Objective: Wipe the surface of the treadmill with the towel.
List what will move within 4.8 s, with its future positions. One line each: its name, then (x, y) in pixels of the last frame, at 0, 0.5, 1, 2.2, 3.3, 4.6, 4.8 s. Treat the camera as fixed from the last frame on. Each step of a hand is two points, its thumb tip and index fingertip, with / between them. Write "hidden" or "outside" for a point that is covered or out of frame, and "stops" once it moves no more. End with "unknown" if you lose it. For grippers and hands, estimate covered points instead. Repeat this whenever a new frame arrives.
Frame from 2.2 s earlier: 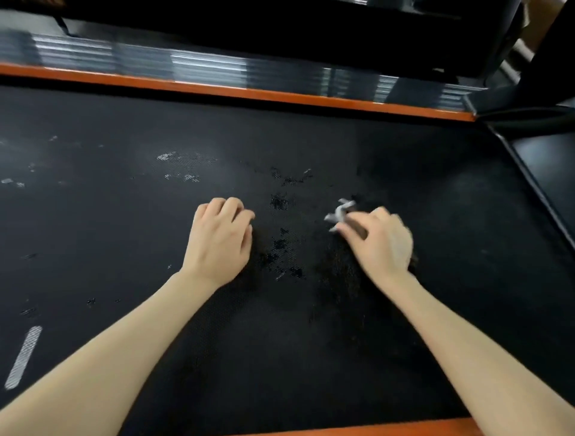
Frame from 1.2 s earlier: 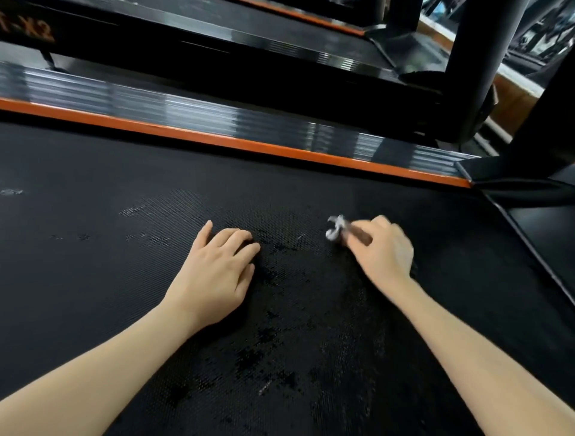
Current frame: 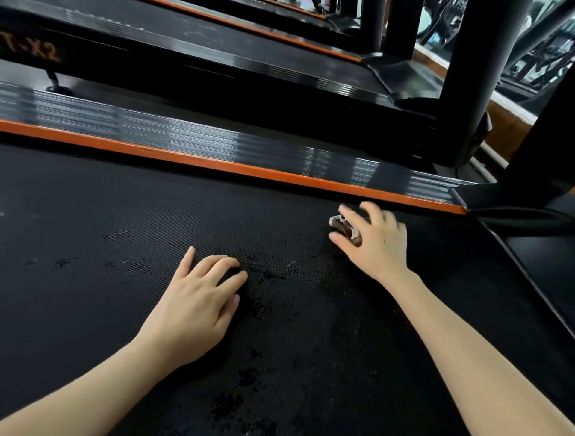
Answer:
small brown towel with grey edging: (347, 229) (313, 217) (285, 207) (295, 267) (301, 217) (276, 279) (296, 240)
right hand: (335, 231)/(346, 207) (312, 220)/(309, 215) (284, 210)/(283, 204) (285, 264)/(290, 263) (291, 221)/(297, 208) (272, 313)/(265, 298) (297, 260)/(291, 250)

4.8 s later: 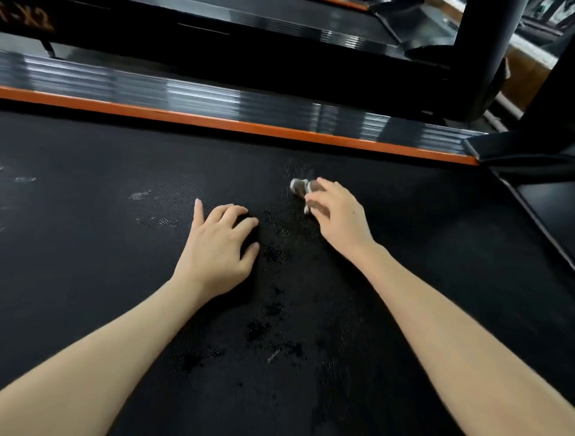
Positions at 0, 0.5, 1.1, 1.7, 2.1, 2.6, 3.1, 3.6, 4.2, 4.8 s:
small brown towel with grey edging: (309, 192) (337, 250) (328, 342) (267, 434) (338, 433) (262, 340) (243, 362) (260, 345) outside (319, 409)
left hand: (258, 243)/(251, 228) (256, 238)/(250, 217) (240, 274)/(243, 244) (217, 355)/(214, 304) (214, 357)/(217, 305) (147, 328)/(156, 288) (148, 333)/(159, 295) (146, 331)/(160, 295) (146, 329)/(158, 291) (145, 329)/(156, 293)
right hand: (312, 211)/(305, 202) (343, 271)/(333, 259) (328, 381)/(318, 364) outside outside (264, 390)/(249, 377) (243, 417)/(227, 398) (234, 369)/(254, 314) outside/(344, 424) outside/(300, 419)

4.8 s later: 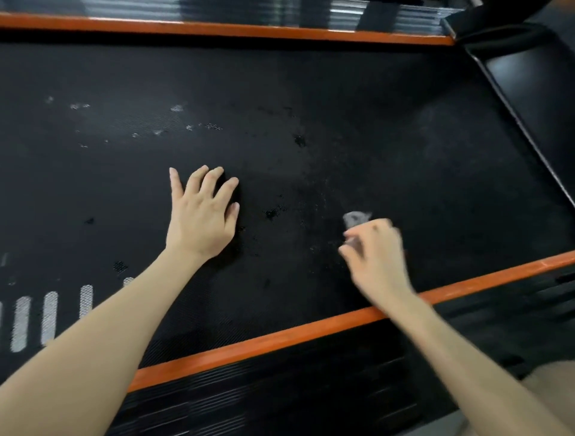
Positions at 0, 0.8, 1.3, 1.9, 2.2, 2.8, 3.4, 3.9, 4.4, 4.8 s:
small brown towel with grey edging: (357, 227) (309, 157) (298, 115) (286, 109) (295, 83) hidden hidden (243, 96) (239, 138) (247, 179)
left hand: (235, 202)/(228, 184) (181, 168)/(177, 162) (188, 170)/(187, 164) (168, 128)/(169, 121) (169, 117)/(164, 103) (170, 119)/(169, 110) (170, 117)/(167, 107) (169, 117)/(167, 106) stops
right hand: (342, 246)/(345, 236) (307, 160)/(312, 151) (297, 118)/(303, 112) (287, 117)/(291, 107) (292, 83)/(299, 76) (243, 78)/(247, 77) (233, 34)/(246, 40) (242, 101)/(248, 97) (241, 142)/(247, 136) (241, 186)/(245, 174)

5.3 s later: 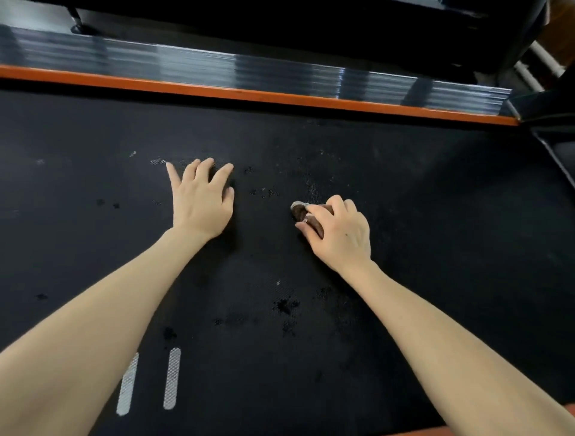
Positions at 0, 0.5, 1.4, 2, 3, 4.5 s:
small brown towel with grey edging: (311, 218) (313, 288) (295, 364) (269, 335) (274, 265) (254, 210)
left hand: (226, 188)/(225, 168) (231, 286)/(232, 262) (229, 287)/(230, 261) (228, 287)/(231, 262) (228, 289)/(231, 264) (211, 208)/(207, 189)
right hand: (300, 222)/(312, 212) (307, 296)/(314, 286) (289, 375)/(296, 359) (268, 345)/(274, 328) (274, 269)/(288, 269) (254, 215)/(265, 217)

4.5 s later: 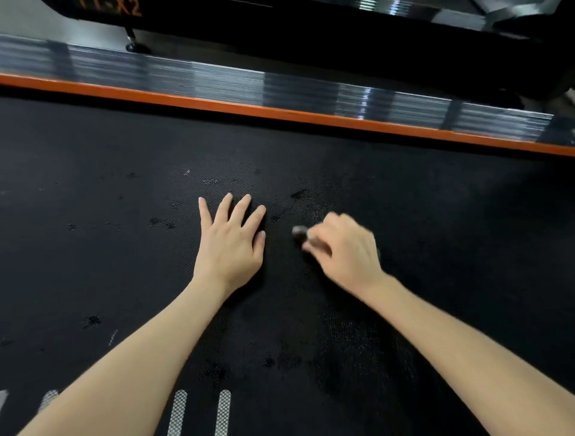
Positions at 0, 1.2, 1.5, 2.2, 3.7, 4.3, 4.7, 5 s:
small brown towel with grey edging: (307, 236) (342, 163) (292, 176) (304, 139) (471, 363) (328, 385) (412, 355) (215, 418)
left hand: (263, 231)/(257, 210) (262, 231)/(258, 213) (262, 232)/(258, 213) (262, 231)/(259, 214) (287, 263)/(288, 237) (249, 291)/(249, 257) (171, 346)/(170, 291) (137, 307)/(148, 267)
right hand: (308, 241)/(318, 244) (342, 166)/(346, 154) (299, 185)/(300, 178) (303, 139)/(312, 134) (476, 371)/(464, 338) (334, 406)/(314, 361) (414, 356)/(400, 320) outside/(211, 395)

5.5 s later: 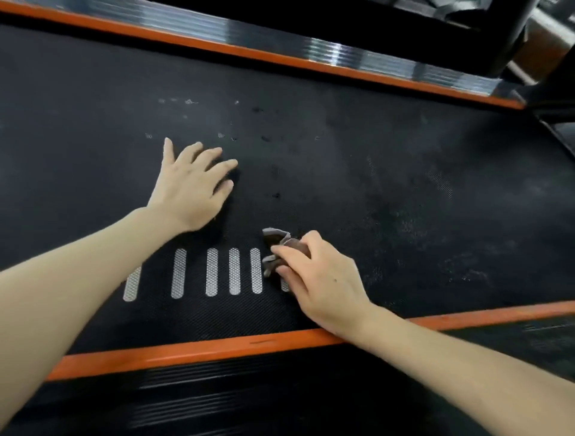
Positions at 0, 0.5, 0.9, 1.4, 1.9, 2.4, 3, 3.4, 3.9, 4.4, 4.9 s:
small brown towel with grey edging: (284, 251) (284, 226) (322, 182) (318, 154) (296, 143) (284, 128) (312, 106) (297, 103) (295, 89) (309, 79) hidden
left hand: (230, 179)/(233, 160) (231, 185)/(231, 173) (231, 187)/(232, 175) (248, 149)/(242, 143) (244, 150)/(242, 143) (245, 152)/(243, 144) (220, 103)/(212, 90) (220, 104)/(214, 94) (222, 108)/(215, 100) (223, 110)/(220, 92) (220, 109)/(217, 81)
right hand: (281, 263)/(274, 246) (278, 236)/(279, 228) (319, 186)/(321, 182) (309, 156)/(314, 158) (293, 147)/(297, 149) (282, 130)/(284, 134) (312, 103)/(318, 107) (300, 101)/(302, 107) (293, 83)/(298, 91) (303, 71)/(311, 80) (301, 65)/(308, 78)

